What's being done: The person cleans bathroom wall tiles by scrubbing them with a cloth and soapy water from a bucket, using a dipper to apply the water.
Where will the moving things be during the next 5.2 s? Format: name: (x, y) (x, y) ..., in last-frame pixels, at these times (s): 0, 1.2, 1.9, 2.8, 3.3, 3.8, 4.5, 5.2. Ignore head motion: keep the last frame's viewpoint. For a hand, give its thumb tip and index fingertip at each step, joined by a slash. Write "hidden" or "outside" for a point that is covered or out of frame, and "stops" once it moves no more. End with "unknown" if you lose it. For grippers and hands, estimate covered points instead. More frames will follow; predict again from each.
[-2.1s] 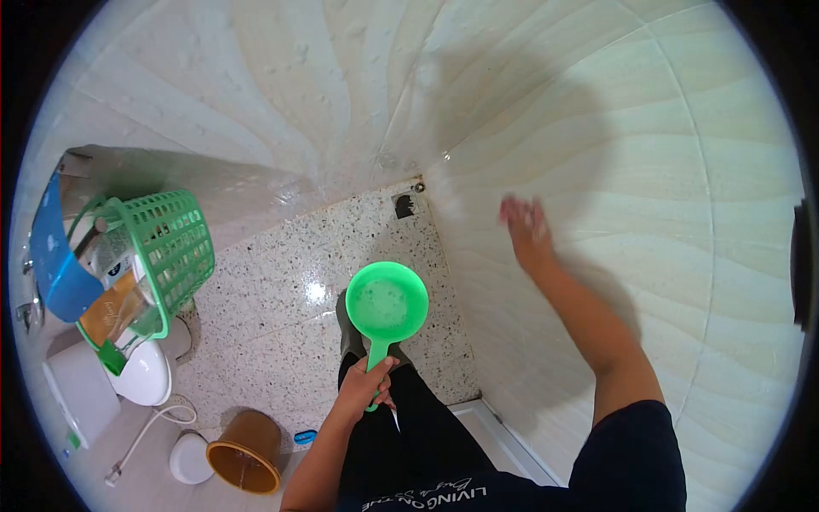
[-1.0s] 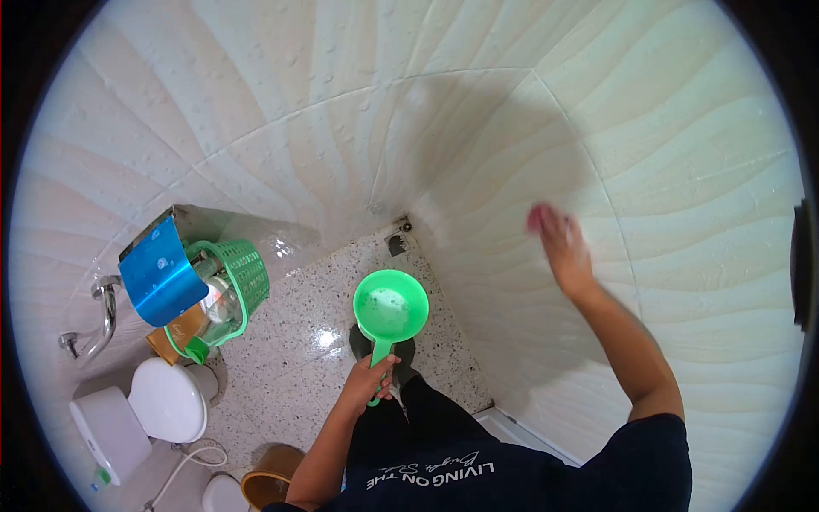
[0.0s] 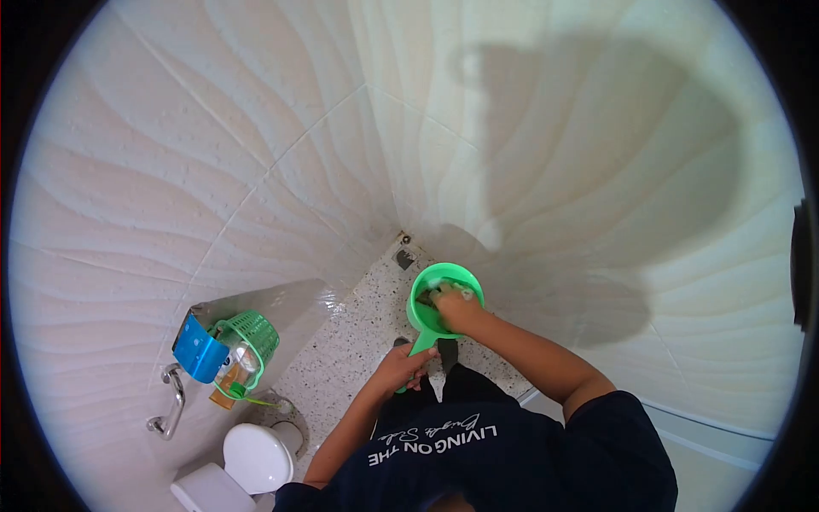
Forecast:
green plastic dipper: (443, 305) (481, 311) (486, 316) (474, 316) (465, 322) (446, 309) (429, 304) (433, 296)
pink cloth: (430, 297) (668, 336) (635, 341) (520, 300) (473, 322) (518, 286) (524, 318) (481, 289)
left hand: (433, 351)/(436, 357) (458, 354)/(449, 360) (458, 355)/(445, 360) (448, 352)/(436, 358) (436, 350)/(425, 357) (412, 333)/(403, 338) (399, 324)/(388, 327) (405, 319)/(398, 324)
right hand: (439, 310)/(434, 299) (658, 327)/(675, 324) (647, 359)/(648, 347) (525, 288)/(525, 278) (479, 303)/(479, 296) (544, 300)/(542, 292) (539, 330)/(536, 328) (498, 302)/(494, 284)

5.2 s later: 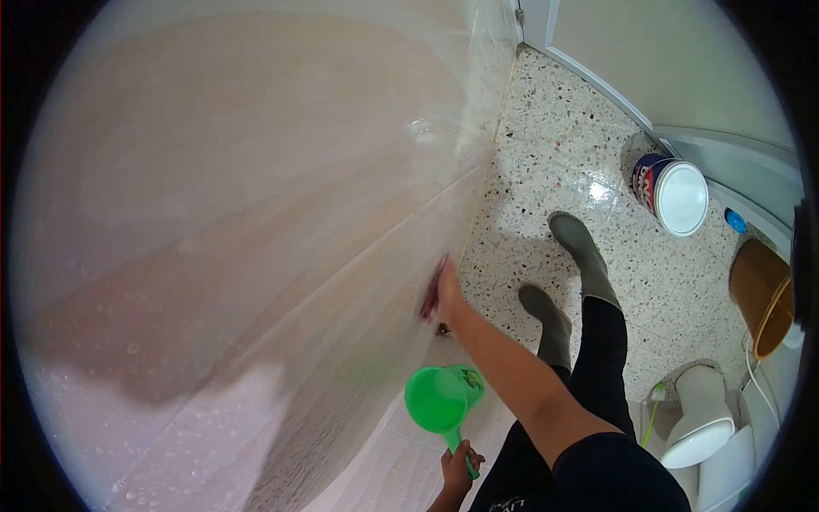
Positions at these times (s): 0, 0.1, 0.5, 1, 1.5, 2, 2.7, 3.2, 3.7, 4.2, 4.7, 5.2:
green plastic dipper: (440, 401) (440, 398) (443, 379) (447, 373) (443, 372) (452, 366) (443, 398) (441, 463) outside outside outside (359, 489)
pink cloth: (434, 289) (443, 232) (438, 288) (460, 191) (482, 150) (455, 205) outside (424, 407) outside hidden hidden hidden
left hand: (465, 441)/(469, 452) (465, 439)/(468, 449) (467, 423)/(471, 434) (470, 413)/(473, 425) (467, 413)/(472, 426) (474, 419)/(477, 431) (473, 460)/(480, 463) outside outside outside outside outside
right hand: (443, 256)/(425, 262) (451, 204)/(459, 191) (448, 258)/(429, 262) (453, 209)/(464, 180) (497, 131)/(477, 137) (462, 173)/(456, 173) outside (433, 425)/(424, 401) outside unknown

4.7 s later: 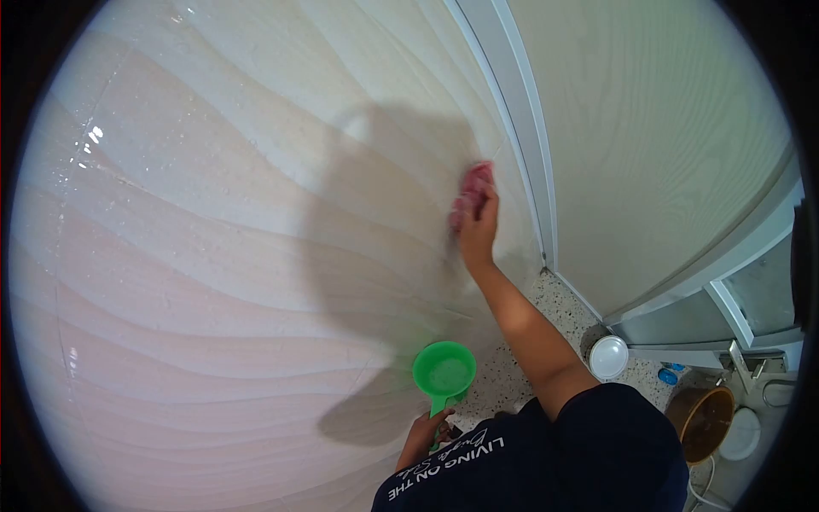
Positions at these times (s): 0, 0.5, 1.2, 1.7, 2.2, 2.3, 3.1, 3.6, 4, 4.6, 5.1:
green plastic dipper: (444, 371) (449, 374) (473, 360) (485, 360) (485, 368) (486, 368) (487, 371) (492, 368) (496, 365) (476, 367) (453, 361)
pink cloth: (470, 196) (452, 225) (510, 222) (513, 225) (505, 305) (502, 308) (492, 317) (497, 312) (481, 358) (480, 313) (381, 217)
left hand: (448, 411)/(452, 416) (447, 409)/(451, 418) (471, 391)/(474, 398) (487, 386)/(489, 393) (489, 389)/(489, 396) (489, 389)/(490, 396) (491, 392)/(492, 398) (495, 390)/(496, 397) (495, 392)/(493, 402) (471, 403)/(474, 405) (457, 398)/(463, 400)
right hand: (467, 199)/(476, 180) (448, 247)/(458, 221) (502, 233)/(514, 220) (505, 239)/(512, 226) (510, 296)/(517, 294) (503, 302)/(502, 303) (496, 302)/(493, 312) (498, 303)/(495, 305) (487, 360)/(490, 358) (480, 312)/(473, 306) (396, 236)/(368, 225)

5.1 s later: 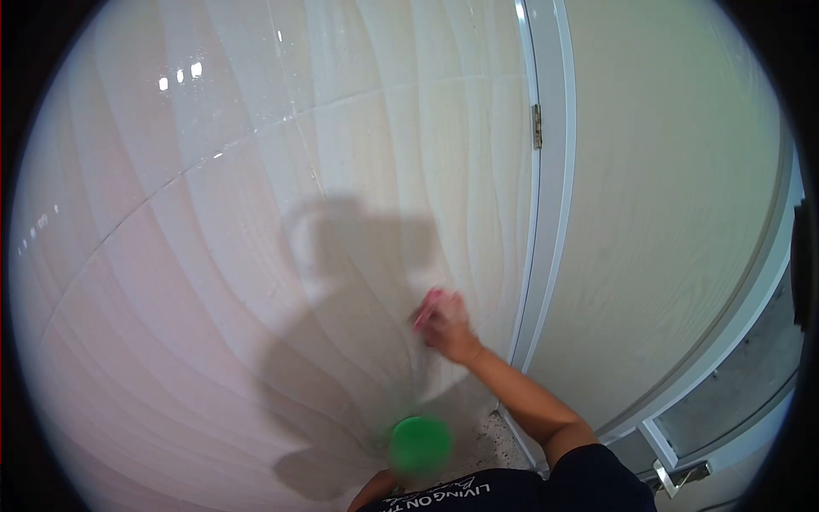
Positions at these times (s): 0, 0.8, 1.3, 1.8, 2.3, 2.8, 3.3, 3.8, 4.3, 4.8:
green plastic dipper: (420, 444) (412, 450) (409, 454) (401, 460) (404, 452) (394, 453) (390, 454) (399, 453) stops
pink cloth: (430, 311) (486, 75) (159, 223) (456, 85) (382, 103) (447, 226) (357, 162) (500, 240) (473, 68) (504, 245)
left hand: (414, 474)/(415, 479) (410, 492)/(415, 480) (410, 497)/(415, 482) (414, 500)/(412, 490) (416, 489)/(412, 488) (406, 489)/(405, 491) (397, 482)/(396, 478) (397, 476)/(396, 472) (390, 464)/(390, 460) (402, 483)/(402, 483)
right hand: (431, 329)/(421, 312) (487, 61)/(490, 56) (195, 252)/(157, 221) (445, 77)/(453, 61) (384, 100)/(387, 62) (442, 229)/(440, 203) (365, 190)/(345, 158) (507, 229)/(517, 210) (488, 58)/(484, 35) (510, 236)/(521, 216)

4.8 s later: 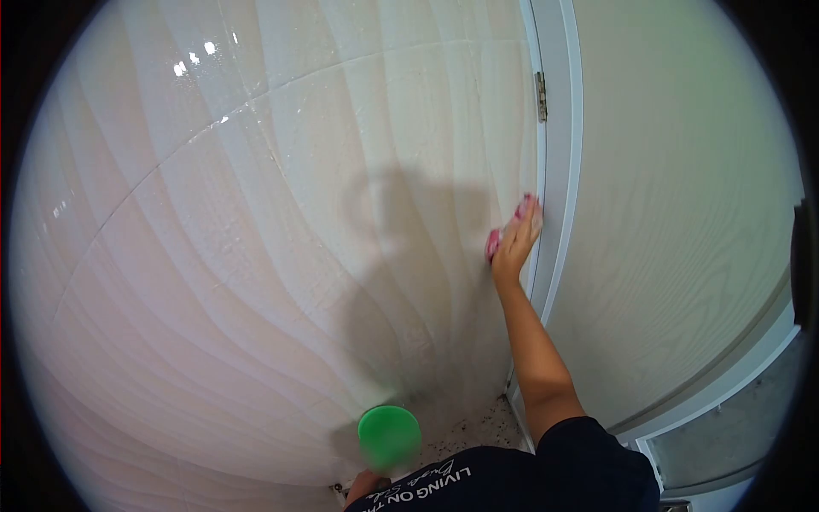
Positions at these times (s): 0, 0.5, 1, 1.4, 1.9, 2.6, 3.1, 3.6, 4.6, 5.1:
green plastic dipper: (389, 435) (392, 436) (388, 436) (386, 435) (387, 435) (387, 434) (381, 439) (377, 441) (373, 445) (357, 454)
pink cloth: (507, 229) (398, 209) (478, 247) (394, 344) (494, 298) (504, 272) (454, 366) (457, 307) (365, 273) (287, 122)
left hand: (391, 470)/(394, 469) (395, 476)/(395, 475) (400, 469)/(403, 474) (396, 467)/(401, 474) (394, 467)/(396, 474) (394, 467)/(396, 475) (392, 468)/(396, 477) (390, 472)/(396, 479) (388, 473)/(396, 474) (376, 474)/(377, 471)
right hand: (514, 220)/(528, 198) (394, 218)/(406, 184) (475, 236)/(484, 221) (395, 353)/(382, 341) (501, 290)/(512, 282) (511, 266)/(522, 250) (469, 354)/(456, 355) (456, 305)/(466, 294) (382, 278)/(358, 265) (290, 113)/(292, 82)

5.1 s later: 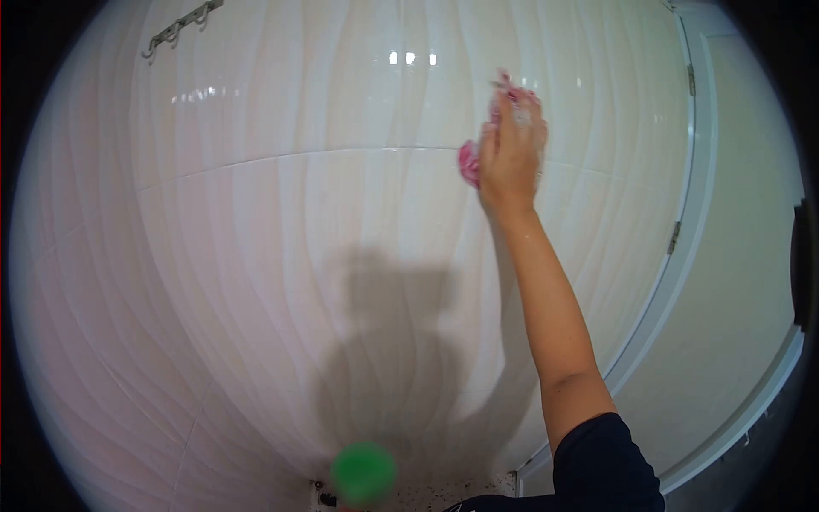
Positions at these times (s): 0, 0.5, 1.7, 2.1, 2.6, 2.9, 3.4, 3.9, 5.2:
green plastic dipper: (363, 472) (359, 487) (328, 507) (329, 505) (335, 507) (340, 508) (342, 506) outside (268, 505)
pink cloth: (491, 131) (221, 197) (333, 298) (284, 360) (546, 340) (408, 389) (500, 388) (459, 457) outside
left hand: (371, 498)/(372, 495) outside/(369, 511) outside outside outside outside outside outside outside
right hand: (498, 124)/(511, 96) (229, 202)/(212, 173) (331, 307)/(325, 280) (305, 375)/(283, 359) (548, 336)/(567, 326) (403, 402)/(399, 385) (488, 392)/(493, 379) (479, 447)/(476, 453) outside

